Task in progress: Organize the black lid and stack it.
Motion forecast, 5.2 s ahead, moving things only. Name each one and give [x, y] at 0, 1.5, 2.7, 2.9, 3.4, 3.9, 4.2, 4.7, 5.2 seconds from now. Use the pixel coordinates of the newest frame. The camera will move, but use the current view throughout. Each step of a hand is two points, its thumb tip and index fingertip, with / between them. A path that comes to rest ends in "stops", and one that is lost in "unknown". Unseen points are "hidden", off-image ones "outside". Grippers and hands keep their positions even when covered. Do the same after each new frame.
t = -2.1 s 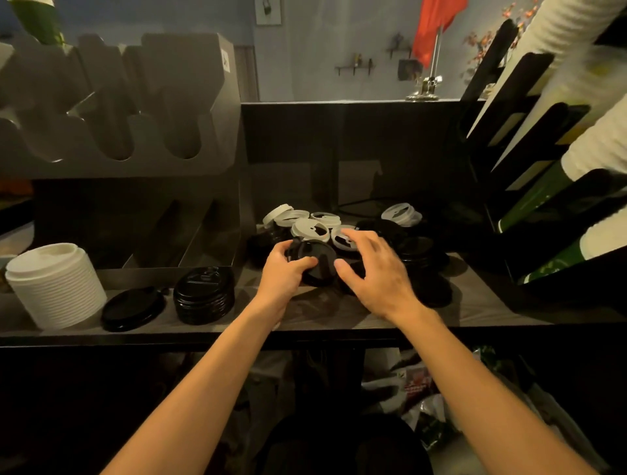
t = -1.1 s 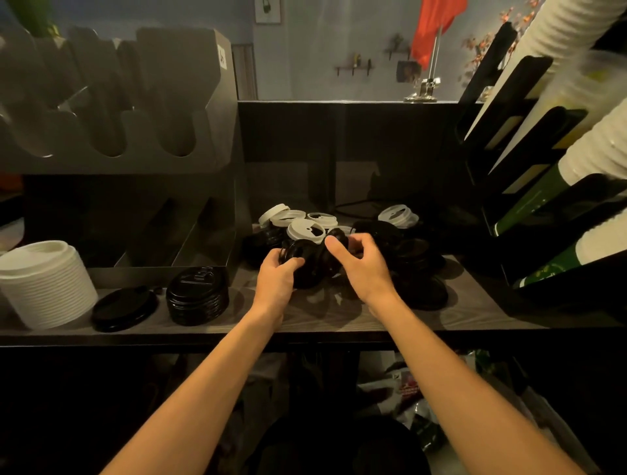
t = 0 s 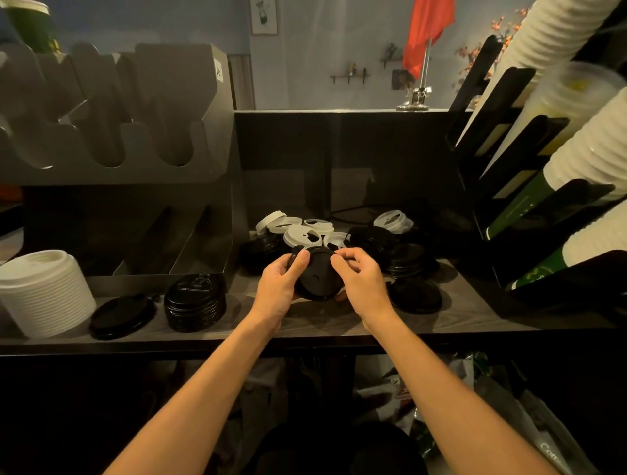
stack of black lids: [315, 273] [359, 279] [363, 278] [359, 275] [331, 231] [332, 236] [333, 236] [339, 236] [343, 237]
black cup lid: [319, 273] [364, 280] hidden hidden hidden hidden hidden hidden hidden
black cup lid: [416, 296] [421, 277] [370, 277] [367, 274] [339, 228] [338, 233] [339, 234] [345, 234] hidden
black cup lid: [370, 241] [370, 241] [370, 241] [370, 241] [366, 242] [370, 233] [376, 224] [372, 216] [356, 234]
left hand: [306, 250]/[313, 255] [363, 269]/[359, 264] [362, 270]/[365, 261] [358, 267]/[362, 262] [328, 221]/[331, 220] [332, 223]/[325, 215] [331, 227]/[327, 217] [338, 226]/[337, 218] [341, 216]/[345, 218]
right hand: [336, 252]/[334, 249] [406, 273]/[412, 255] [380, 271]/[382, 253] [382, 260]/[380, 251] [361, 257]/[360, 223] [368, 222]/[367, 211] [375, 207]/[375, 196] [379, 199]/[374, 190] [362, 215]/[355, 205]

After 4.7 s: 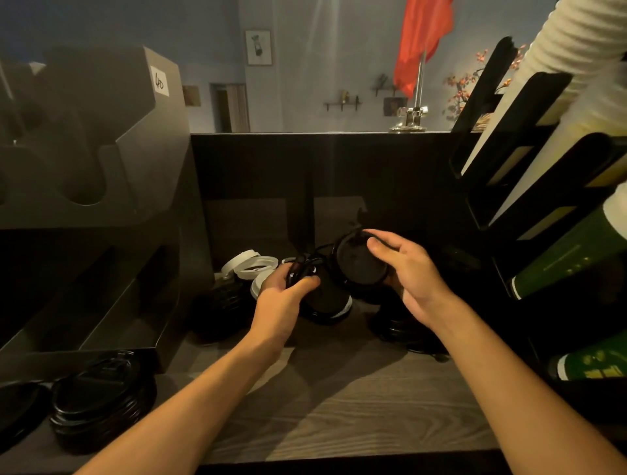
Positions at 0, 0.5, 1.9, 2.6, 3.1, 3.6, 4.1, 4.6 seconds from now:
stack of black lids: [318, 289] [323, 291] [325, 291] [331, 290] [337, 297] [341, 296] [328, 297] [311, 283]
black cup lid: [362, 260] [342, 283] [332, 292] hidden hidden hidden hidden hidden
black cup lid: hidden hidden [383, 282] [347, 285] [346, 295] [351, 296] [335, 299] [318, 284]
black cup lid: hidden hidden hidden hidden hidden hidden [377, 309] [368, 262]
left hand: [316, 276]/[316, 264] [319, 264]/[325, 264] [322, 279]/[322, 270] [335, 279]/[333, 265] [339, 294]/[340, 272] [341, 294]/[339, 273] [329, 289]/[322, 273] [317, 267]/[298, 256]
right hand: [369, 241]/[362, 228] [347, 263]/[337, 249] [372, 242]/[368, 256] [343, 274]/[343, 252] [340, 279]/[333, 261] [344, 278]/[342, 259] [359, 322]/[361, 288] [355, 255]/[359, 234]

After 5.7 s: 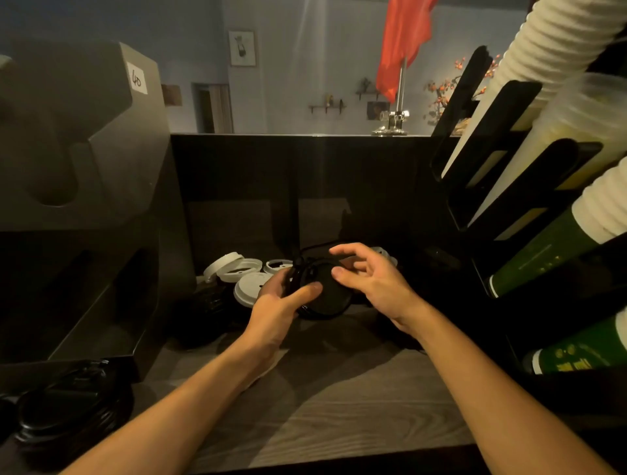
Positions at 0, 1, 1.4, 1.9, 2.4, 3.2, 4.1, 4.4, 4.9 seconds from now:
stack of black lids: [315, 288] [326, 306] [322, 303] [300, 285] [304, 286] [316, 289] [305, 287] [301, 284] [301, 283]
black cup lid: [325, 288] [336, 306] [331, 304] [309, 286] hidden hidden hidden hidden hidden
black cup lid: hidden [388, 329] [385, 333] [352, 271] [320, 282] [325, 292] [315, 289] [309, 285] [309, 284]
black cup lid: hidden hidden hidden hidden hidden hidden [356, 293] [356, 278] [350, 273]
left hand: [319, 286]/[314, 266] [333, 298]/[326, 284] [326, 294]/[321, 281] [305, 274]/[293, 265] [293, 260]/[305, 265] [317, 286]/[314, 270] [307, 278]/[303, 267] [302, 275]/[296, 263] [304, 269]/[279, 251]
right hand: [332, 271]/[328, 253] [357, 308]/[364, 302] [367, 328]/[359, 309] [366, 257]/[369, 255] [320, 292]/[321, 266] [334, 265]/[326, 257] [344, 304]/[358, 296] [338, 278]/[364, 252] [345, 252]/[352, 252]

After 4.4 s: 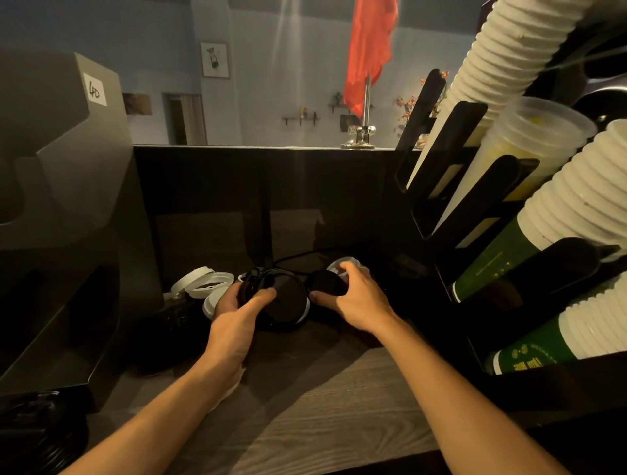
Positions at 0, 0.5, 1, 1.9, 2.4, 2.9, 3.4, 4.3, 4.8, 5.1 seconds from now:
stack of black lids: [272, 298] [272, 297] [273, 294] [290, 301] [306, 305] [307, 291] [297, 287] [300, 286] [308, 289] [312, 289]
black cup lid: [328, 290] [321, 285] [305, 283] [301, 300] [315, 306] [316, 292] [306, 289] [307, 287] hidden hidden
black cup lid: hidden hidden hidden hidden hidden [348, 295] [354, 286] [349, 276] [333, 283] [325, 289]
left hand: [273, 289]/[267, 277] [275, 283]/[250, 265] [282, 278]/[269, 270] [283, 292]/[286, 281] [315, 303]/[300, 287] [315, 282]/[297, 274] [299, 279]/[290, 273] [312, 271]/[298, 272] [311, 277]/[310, 273] [322, 294]/[314, 276]
right hand: [310, 290]/[336, 263] [316, 264]/[324, 264] [308, 267]/[314, 283] [300, 275]/[299, 271] [348, 258]/[347, 267] [351, 303]/[348, 286] [350, 278]/[360, 263] [353, 269]/[352, 253] [330, 273]/[333, 267] [327, 283]/[329, 264]

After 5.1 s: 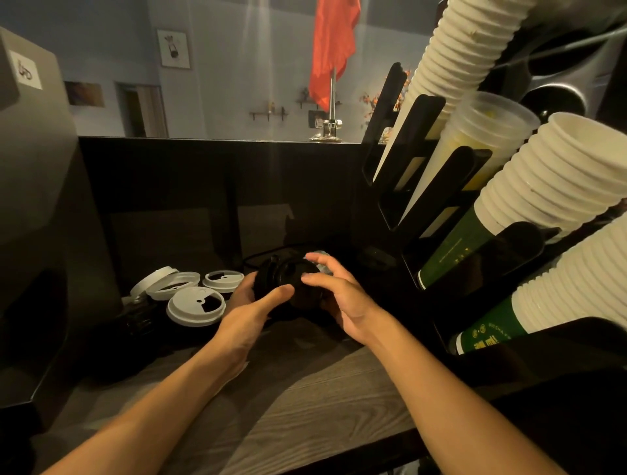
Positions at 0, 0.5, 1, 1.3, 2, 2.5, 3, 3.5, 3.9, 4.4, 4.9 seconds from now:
stack of black lids: [282, 284] [270, 280] [265, 280] [256, 275] [236, 272] [242, 273] [242, 272] [248, 276] [256, 278] [259, 274] [247, 268]
black cup lid: [296, 283] [281, 281] [276, 279] [267, 275] [247, 268] [253, 270] [253, 269] [258, 276] hidden hidden hidden
black cup lid: hidden [314, 287] [316, 277] [309, 293] [309, 329] stops
black cup lid: hidden hidden hidden hidden [286, 296] [294, 286] [304, 269] [296, 267] [285, 267] [274, 271] [258, 267]
left hand: [292, 288]/[285, 271] [276, 276]/[264, 265] [270, 274]/[257, 267] [257, 266]/[246, 265] [232, 256]/[226, 260] [239, 257]/[227, 259] [241, 261]/[225, 256] [254, 268]/[235, 258] [273, 267]/[254, 256] [267, 269]/[257, 255] [255, 261]/[230, 246]
right hand: [297, 276]/[299, 258] [307, 290]/[313, 273] [311, 273]/[318, 262] [301, 284]/[308, 273] [276, 304]/[270, 296] [278, 292]/[297, 260] [290, 258]/[312, 250] [293, 242]/[305, 251] [287, 243]/[290, 256] [272, 254]/[268, 255] [282, 246]/[269, 251]

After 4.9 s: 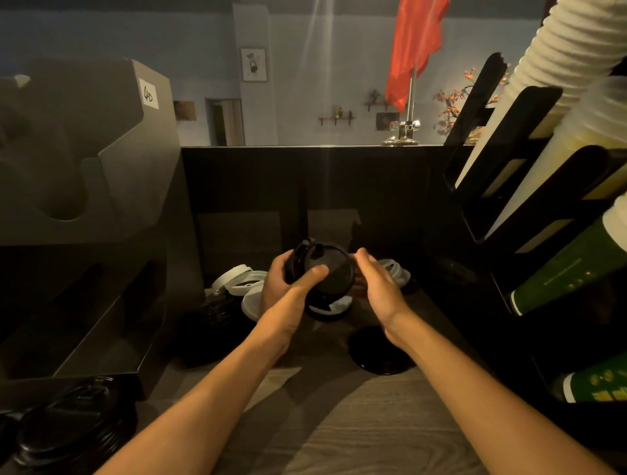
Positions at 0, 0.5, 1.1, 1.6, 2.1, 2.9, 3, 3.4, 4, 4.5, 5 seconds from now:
stack of black lids: [316, 273] [307, 269] [319, 284] [321, 288] [303, 276] [308, 276] [307, 277] [309, 278] stops
black cup lid: [327, 272] [318, 268] [330, 284] [330, 290] [314, 277] [319, 279] [318, 279] [319, 281] stops
black cup lid: hidden [337, 310] [359, 300] [358, 301] [357, 283] [355, 301] [356, 295] [362, 290] [353, 305] [355, 300] [350, 305]
left hand: [324, 267]/[301, 250] [312, 260]/[285, 251] [327, 277]/[301, 265] [333, 286]/[301, 262] [313, 266]/[279, 253] [318, 269]/[284, 255] [318, 269]/[284, 255] [319, 271]/[287, 256] stops
right hand: [352, 253]/[339, 257] [332, 307]/[337, 296] [378, 277]/[374, 279] [342, 318]/[350, 297] [343, 305]/[363, 260] [345, 315]/[362, 268] [344, 301]/[363, 265] [351, 297]/[370, 266] [341, 317]/[350, 287] [343, 297]/[346, 284] [330, 314]/[338, 271]

